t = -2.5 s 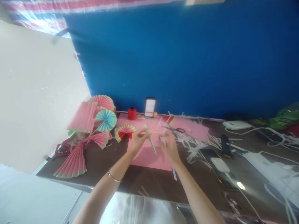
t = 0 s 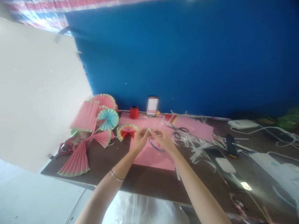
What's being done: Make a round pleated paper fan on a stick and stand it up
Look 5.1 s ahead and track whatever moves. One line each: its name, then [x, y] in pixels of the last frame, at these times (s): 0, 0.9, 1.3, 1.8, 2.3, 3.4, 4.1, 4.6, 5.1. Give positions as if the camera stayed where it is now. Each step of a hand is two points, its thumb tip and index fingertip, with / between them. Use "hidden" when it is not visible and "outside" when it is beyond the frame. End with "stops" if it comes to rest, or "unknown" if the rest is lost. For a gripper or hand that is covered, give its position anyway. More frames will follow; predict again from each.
roll of double-sided tape: [156, 144] [155, 144] [155, 145] [156, 142] hidden hidden hidden hidden [163, 144]
left hand: [150, 130]/[151, 129] [150, 131]/[152, 131] [145, 128]/[147, 129] [138, 124]/[139, 127] [137, 124]/[138, 127] [148, 129]/[148, 128] [147, 129]/[149, 128] [151, 131]/[150, 131] unknown
right hand: [151, 130]/[150, 134] [150, 129]/[151, 134] [148, 131]/[148, 132] [154, 138]/[150, 136] [167, 143]/[156, 135] unknown

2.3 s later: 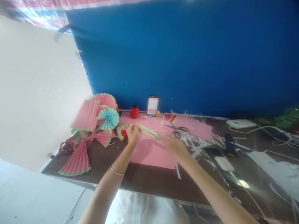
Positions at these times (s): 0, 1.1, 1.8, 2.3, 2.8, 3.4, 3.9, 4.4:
light green paper strip: [149, 132] [149, 131] [147, 132] [146, 132] [145, 132] [141, 132] [134, 131] [141, 133]
left hand: [138, 123]/[139, 126] [149, 128]/[149, 127] [148, 128]/[150, 128] [151, 131]/[151, 130] unknown

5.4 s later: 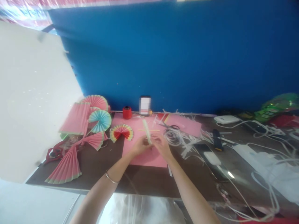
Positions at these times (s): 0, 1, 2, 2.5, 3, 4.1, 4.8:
light green paper strip: [147, 131] [148, 127] [148, 126] [153, 133] [150, 125] [155, 134] [153, 132]
left hand: [155, 146]/[153, 139] [151, 140]/[151, 141] [147, 141]/[150, 141] [141, 138]/[144, 137] [142, 136]/[144, 136] [144, 135]/[146, 133] [144, 134]/[143, 131]
right hand: [153, 137]/[152, 136] [153, 139]/[150, 139] [152, 140]/[149, 140] [192, 135]/[190, 133] [178, 133]/[179, 129] unknown

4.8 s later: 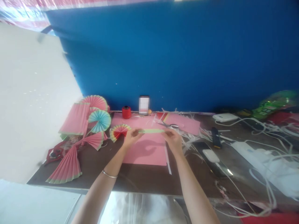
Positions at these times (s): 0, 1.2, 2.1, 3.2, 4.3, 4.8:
light green paper strip: [152, 131] [150, 132] [148, 135] [146, 136] [145, 135] [144, 134]
left hand: [143, 133]/[143, 130] [145, 135]/[145, 135] [149, 137]/[148, 136] [144, 132]/[146, 134] [147, 134]/[146, 135] [142, 130]/[142, 131]
right hand: [162, 132]/[164, 132] [154, 136]/[151, 135] [150, 136]/[149, 138] [148, 139]/[148, 139] [149, 138]/[149, 139] [151, 139]/[151, 141]

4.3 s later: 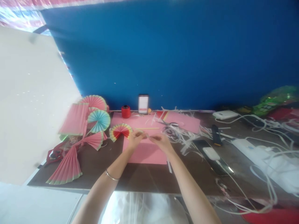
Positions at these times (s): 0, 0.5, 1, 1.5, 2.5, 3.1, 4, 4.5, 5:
light green paper strip: [145, 134] [143, 133] [142, 132] [137, 131] [142, 135] [142, 135] [139, 131] [151, 139] [151, 138]
left hand: [147, 133]/[146, 134] [141, 129]/[142, 130] [134, 124]/[137, 126] [142, 129]/[142, 127] [145, 132]/[148, 133] [135, 125]/[138, 123] [129, 123]/[133, 120] [146, 140]/[149, 136] [151, 144]/[151, 136]
right hand: [149, 137]/[149, 138] [151, 138]/[151, 140] [152, 137]/[152, 137] [152, 136]/[153, 138] [146, 138]/[146, 144] [147, 139]/[146, 142] [159, 132]/[155, 131] [174, 134]/[171, 134] [173, 132]/[171, 130]

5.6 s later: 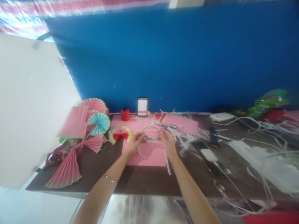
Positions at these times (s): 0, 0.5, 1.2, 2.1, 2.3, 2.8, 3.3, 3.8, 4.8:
roll of double-sided tape: [151, 133] [143, 125] [150, 132] [150, 135] [150, 135] [151, 136] stops
light green paper strip: [141, 151] [144, 142] [148, 141] stops
left hand: [145, 134]/[145, 134] [138, 130]/[139, 130] [143, 135]/[144, 132] [143, 136]/[145, 132] [144, 136]/[145, 132] [146, 139]/[146, 137] [147, 139]/[146, 136] [146, 139]/[148, 137] [156, 146]/[154, 138]
right hand: [160, 131]/[158, 129] [149, 143]/[147, 145] [158, 134]/[157, 130] [156, 135]/[157, 130] [157, 135]/[155, 134] [155, 134]/[155, 133] [154, 136]/[152, 134] [151, 138]/[150, 138] [152, 137]/[152, 134]

